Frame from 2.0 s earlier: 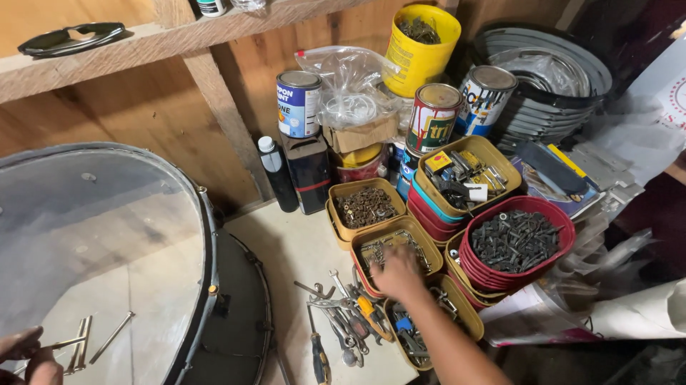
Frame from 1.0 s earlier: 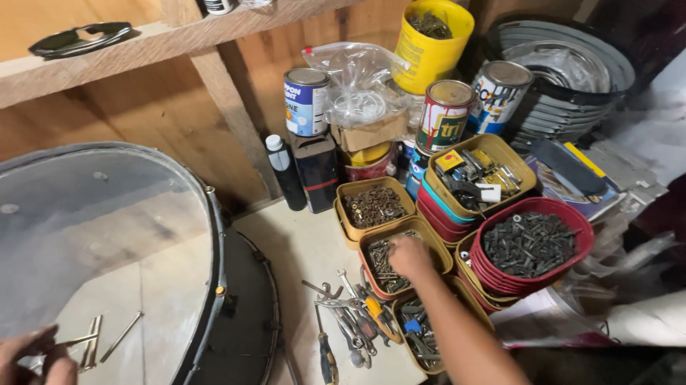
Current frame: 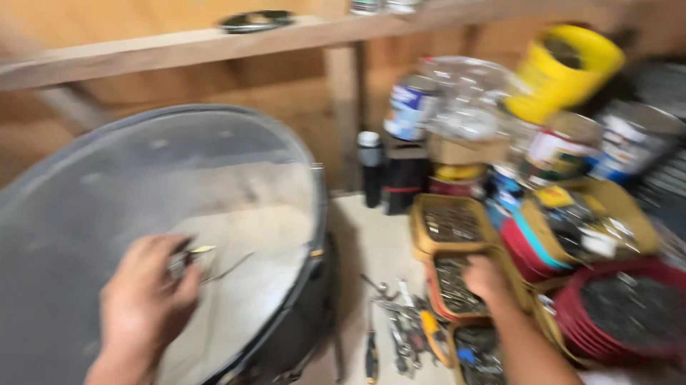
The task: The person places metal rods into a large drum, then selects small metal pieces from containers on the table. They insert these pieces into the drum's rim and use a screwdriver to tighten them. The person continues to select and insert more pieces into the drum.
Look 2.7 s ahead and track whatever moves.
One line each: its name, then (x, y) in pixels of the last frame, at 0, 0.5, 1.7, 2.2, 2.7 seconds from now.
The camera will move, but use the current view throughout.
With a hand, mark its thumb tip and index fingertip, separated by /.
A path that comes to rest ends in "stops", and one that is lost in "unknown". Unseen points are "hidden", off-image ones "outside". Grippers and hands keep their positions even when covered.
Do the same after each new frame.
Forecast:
long metal tension rod: (199, 250) (161, 238) (186, 228) (186, 221) (182, 230)
left hand: (192, 264)/(184, 242) (154, 241)/(154, 225) (176, 239)/(169, 233) (176, 232)/(165, 231) (189, 239)/(176, 246)
right hand: (469, 267)/(472, 258) (462, 260)/(466, 258) (464, 268)/(472, 263) (477, 248)/(477, 244) (474, 266)/(469, 266)

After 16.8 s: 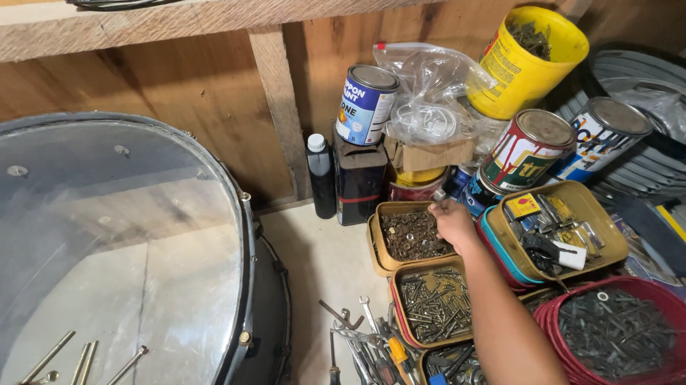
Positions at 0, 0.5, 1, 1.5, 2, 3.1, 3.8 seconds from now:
long metal tension rod: hidden hidden (125, 342) (153, 383) outside (367, 366) hidden
right hand: (431, 206)/(431, 211) (425, 216)/(427, 218) (347, 328)/(350, 323) outside outside (386, 384)/(369, 368) (409, 366)/(390, 348)

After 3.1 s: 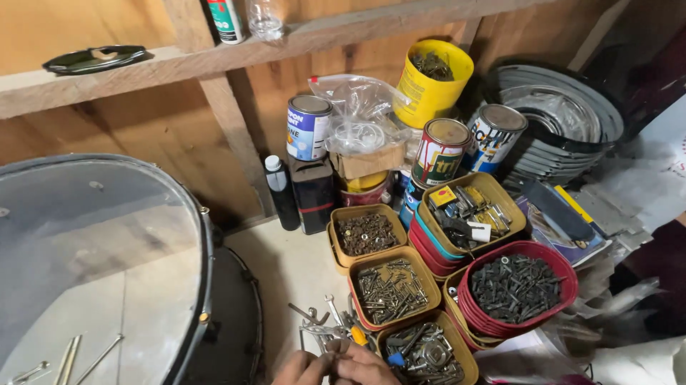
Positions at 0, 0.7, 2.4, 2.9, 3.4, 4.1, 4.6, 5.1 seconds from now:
long metal tension rod: (324, 349) hidden hidden (133, 263) (146, 271) (139, 275) (152, 269) (163, 261)
left hand: (320, 372)/(328, 355) (223, 332)/(218, 307) unknown
right hand: (339, 361)/(325, 350) (367, 348)/(350, 336) (328, 258)/(338, 246) (337, 263)/(338, 263) (382, 242)/(368, 224) (379, 233)/(372, 228) stops

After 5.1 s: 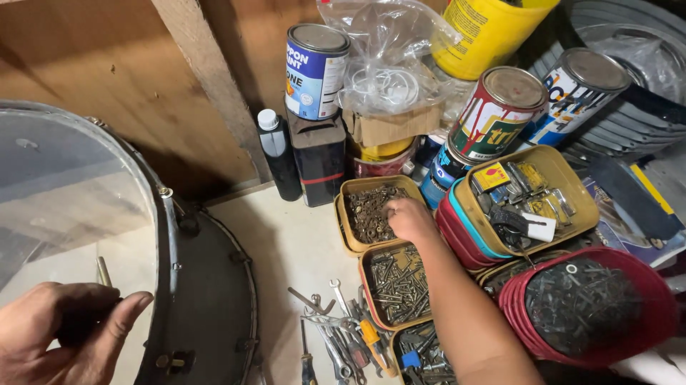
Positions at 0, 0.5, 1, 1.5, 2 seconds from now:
left hand: (140, 293)/(105, 297) (139, 301)/(121, 311) (141, 297)/(109, 298) (146, 301)/(118, 328) (139, 299)/(120, 320)

